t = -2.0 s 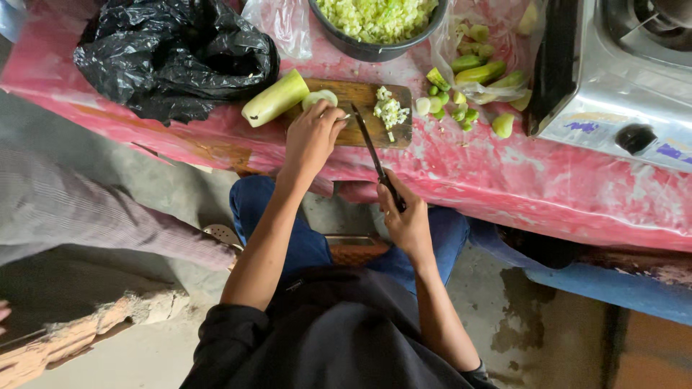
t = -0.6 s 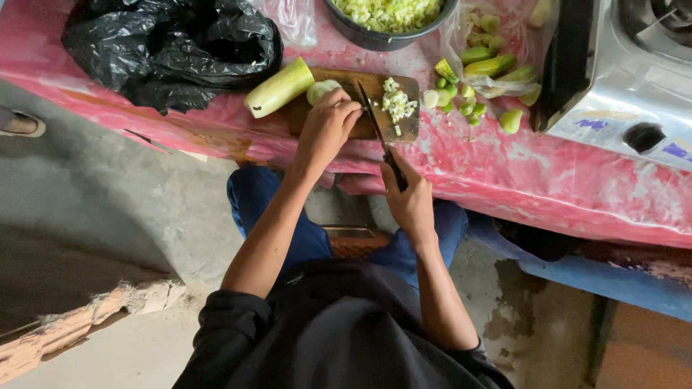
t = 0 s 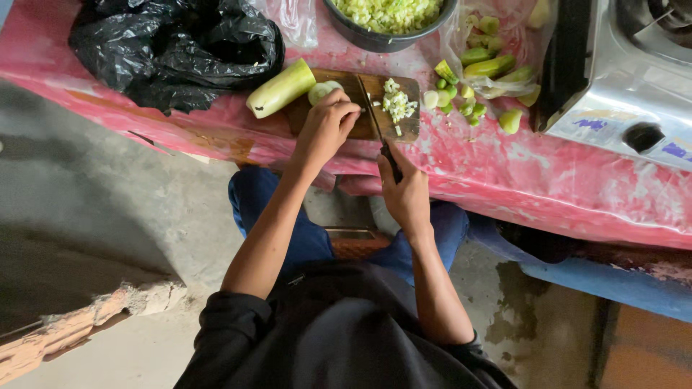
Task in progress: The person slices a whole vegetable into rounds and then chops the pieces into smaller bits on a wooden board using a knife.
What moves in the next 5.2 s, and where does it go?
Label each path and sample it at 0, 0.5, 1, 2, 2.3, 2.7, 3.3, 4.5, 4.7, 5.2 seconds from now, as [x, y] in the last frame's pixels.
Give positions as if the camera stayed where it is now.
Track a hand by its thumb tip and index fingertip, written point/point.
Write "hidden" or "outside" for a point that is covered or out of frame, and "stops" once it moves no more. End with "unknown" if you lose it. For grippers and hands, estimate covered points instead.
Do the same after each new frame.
black-handled kitchen knife: [381, 134] [379, 132] [375, 140] [401, 137] [400, 137] [405, 132] [394, 147] [383, 137] [380, 129] [385, 134]
round pale green vegetable slice: [321, 93] [321, 93] [321, 93] [340, 92] [341, 91] [371, 108] stops
left hand: [356, 114]/[356, 110] [357, 116]/[357, 110] [356, 119]/[354, 115] [341, 110]/[345, 86] [342, 111]/[347, 90] [377, 122]/[375, 94] [368, 121]/[364, 104] [365, 122]/[363, 113] stops
right hand: [380, 156]/[386, 139] [378, 156]/[386, 136] [374, 165]/[383, 145] [403, 161]/[402, 149] [402, 163]/[404, 147] [407, 161]/[409, 142] [397, 175]/[402, 157] [384, 163]/[392, 144] [382, 154]/[389, 134] [385, 161]/[391, 143]

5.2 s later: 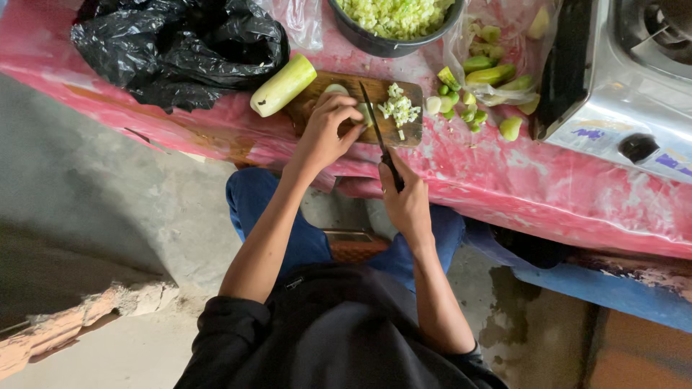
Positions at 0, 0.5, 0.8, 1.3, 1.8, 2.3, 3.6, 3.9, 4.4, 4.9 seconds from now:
black-handled kitchen knife: [382, 139] [381, 134] [381, 140] [374, 132] [383, 131] [381, 141] [373, 136] [369, 135] stops
left hand: [359, 127]/[356, 120] [361, 128]/[359, 118] [359, 127]/[352, 120] [359, 126]/[355, 105] [362, 126]/[360, 101] [360, 126]/[355, 109] [355, 125]/[354, 116] stops
right hand: [382, 167]/[388, 149] [381, 157]/[390, 137] [382, 166]/[388, 149] [376, 161]/[384, 141] [385, 157]/[388, 140] [384, 169]/[385, 153] [374, 164]/[382, 145] [371, 158]/[377, 136] [375, 164]/[377, 147] [367, 161]/[374, 139]

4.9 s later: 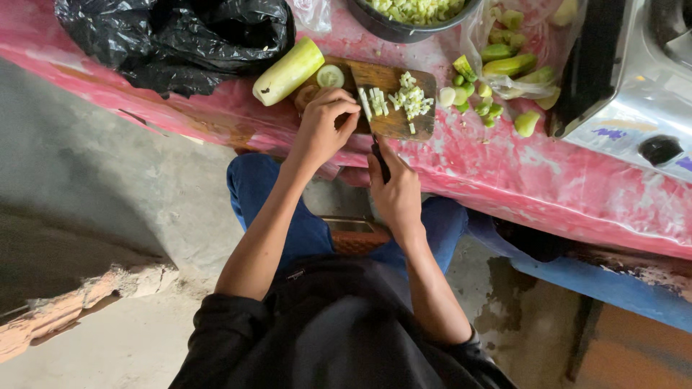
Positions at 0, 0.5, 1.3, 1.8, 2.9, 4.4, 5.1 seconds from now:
black-handled kitchen knife: [371, 130] [379, 127] [387, 130] [423, 137] [415, 143] [405, 136] [402, 136]
round pale green vegetable slice: [372, 103] [369, 103] [377, 100] [398, 98] [391, 100] [389, 103] [385, 101]
left hand: [356, 113]/[356, 109] [352, 110]/[357, 86] [353, 103]/[376, 83] [391, 111]/[388, 105] [385, 106]/[382, 99] [381, 110]/[381, 105] [382, 113]/[380, 110]
right hand: [371, 156]/[380, 133] [377, 152]/[387, 129] [387, 150]/[393, 127] [423, 166]/[425, 144] [415, 175]/[423, 155] [405, 162]/[416, 143] [402, 162]/[413, 140]

